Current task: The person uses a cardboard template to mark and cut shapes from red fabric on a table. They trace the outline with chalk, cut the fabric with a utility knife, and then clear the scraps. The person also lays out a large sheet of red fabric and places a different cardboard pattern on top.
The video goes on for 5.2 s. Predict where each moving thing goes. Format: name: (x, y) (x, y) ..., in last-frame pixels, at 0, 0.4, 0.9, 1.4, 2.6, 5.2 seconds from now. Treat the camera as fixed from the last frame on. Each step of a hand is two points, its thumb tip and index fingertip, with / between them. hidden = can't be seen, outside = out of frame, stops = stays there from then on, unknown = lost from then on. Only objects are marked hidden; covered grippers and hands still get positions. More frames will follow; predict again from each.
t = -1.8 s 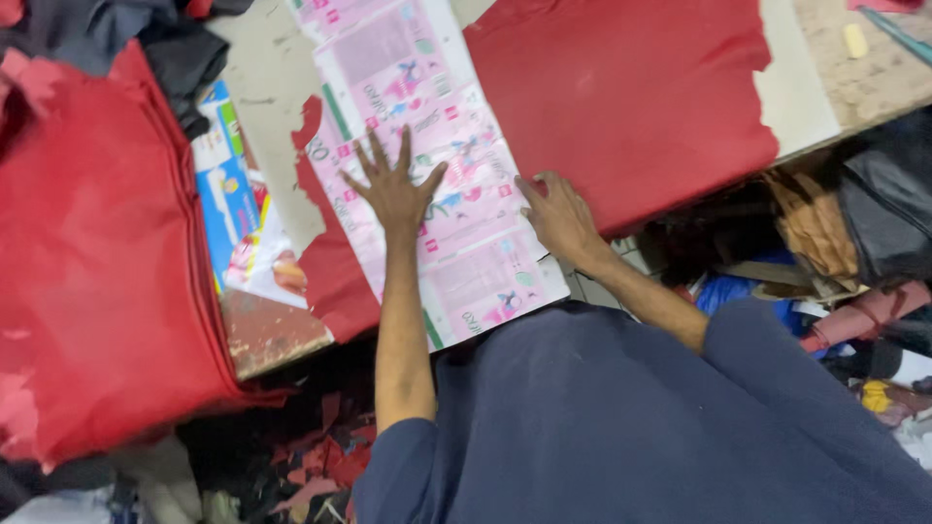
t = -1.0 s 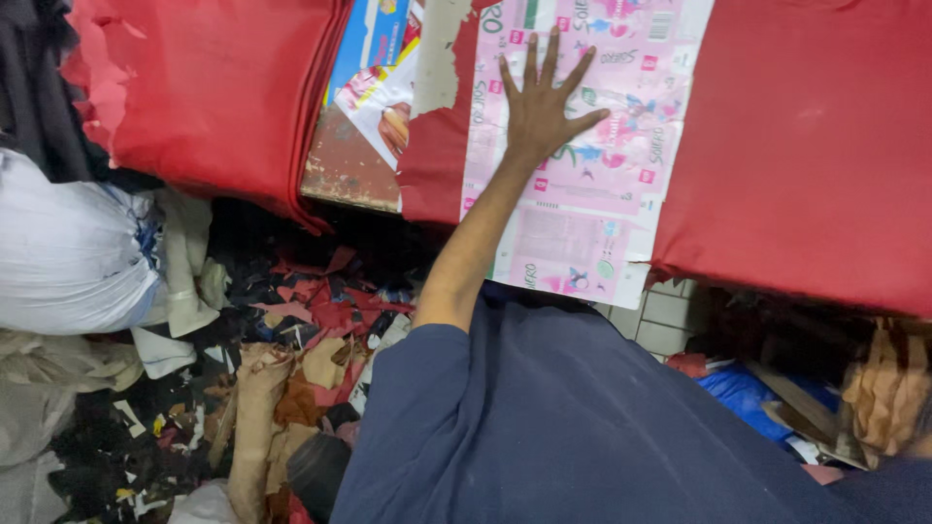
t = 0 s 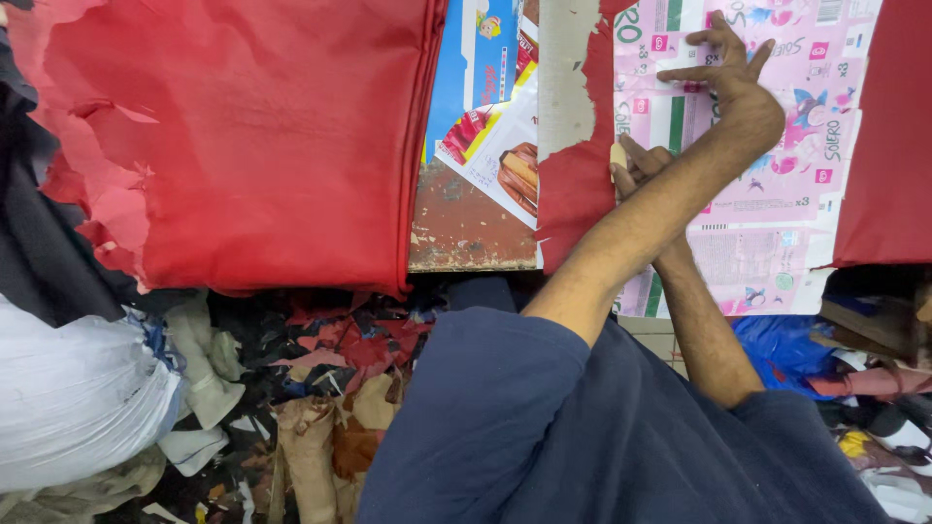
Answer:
pink printed cardboard template with plain back: (740, 102) (752, 93) (757, 96) (729, 109) (686, 90) (680, 95)
pale yellow tailor's chalk: (617, 156) (620, 26) (622, 133) hidden (893, 156) (893, 156)
left hand: (694, 149)/(751, 36) (703, 141)/(763, 31) (708, 136)/(773, 33) (667, 158)/(761, 48) (635, 155)/(675, 127) (706, 228)/(697, 144)
right hand: (612, 166)/(626, 135) (614, 47)/(628, 11) (627, 144)/(639, 116) (615, 207)/(625, 202) (734, 93)/(787, 26) (715, 33)/outside

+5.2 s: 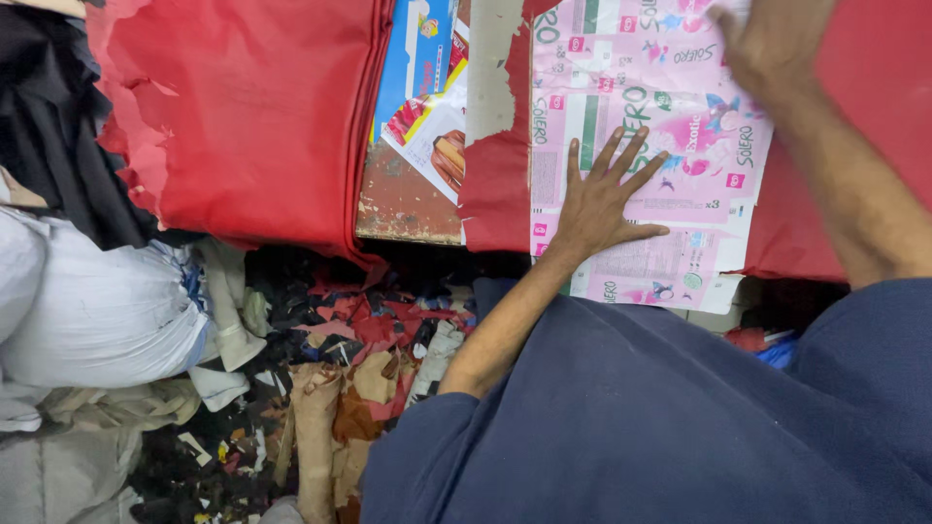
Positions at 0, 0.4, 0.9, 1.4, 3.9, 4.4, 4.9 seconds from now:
pink printed cardboard template with plain back: (652, 102) (657, 107) (671, 116) (647, 105) (676, 109) (641, 95) (623, 86)
left hand: (669, 235)/(665, 150) (631, 169)/(645, 128) (585, 120)/(621, 79) (571, 125)/(602, 78) (698, 171)/(680, 103) (673, 143)/(664, 71) (650, 128)/(641, 61)
right hand: (691, 42)/outside (691, 160)/(728, 90) (548, 196)/(566, 125) (637, 154)/(696, 100) unknown

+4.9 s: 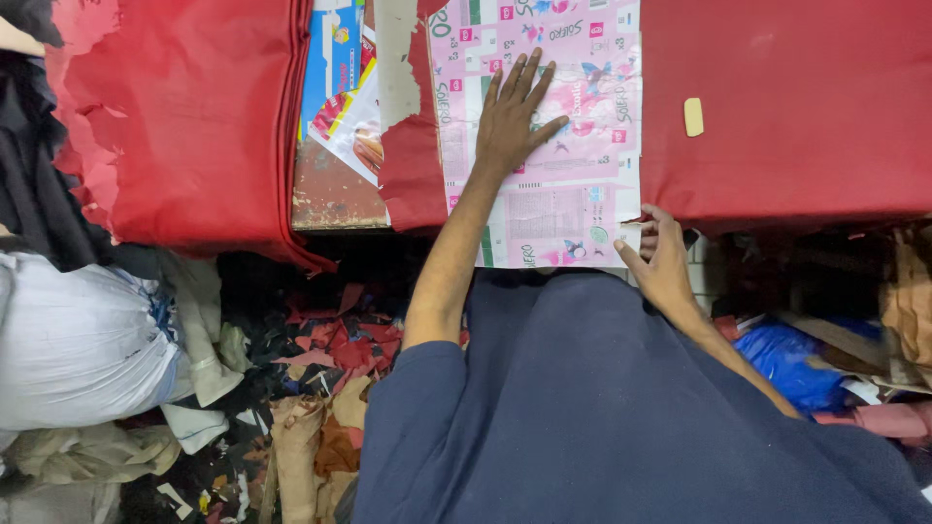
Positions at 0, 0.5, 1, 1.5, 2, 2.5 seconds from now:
pink printed cardboard template with plain back: (539, 84) (502, 66) (426, 102) (479, 132) (491, 126) (493, 116)
pale yellow tailor's chalk: (693, 116) (693, 116) (693, 116) (699, 128) (704, 138) hidden
left hand: (571, 120)/(553, 63) (442, 192)/(409, 177) (419, 242)/(409, 197) (429, 193)/(412, 171) (448, 172)/(427, 151) (448, 167)/(437, 151)
right hand: (619, 244)/(646, 206) (520, 208)/(532, 143) (409, 325)/(346, 290) (630, 127)/(636, 96) (690, 137)/(701, 110) (646, 166)/(643, 156)

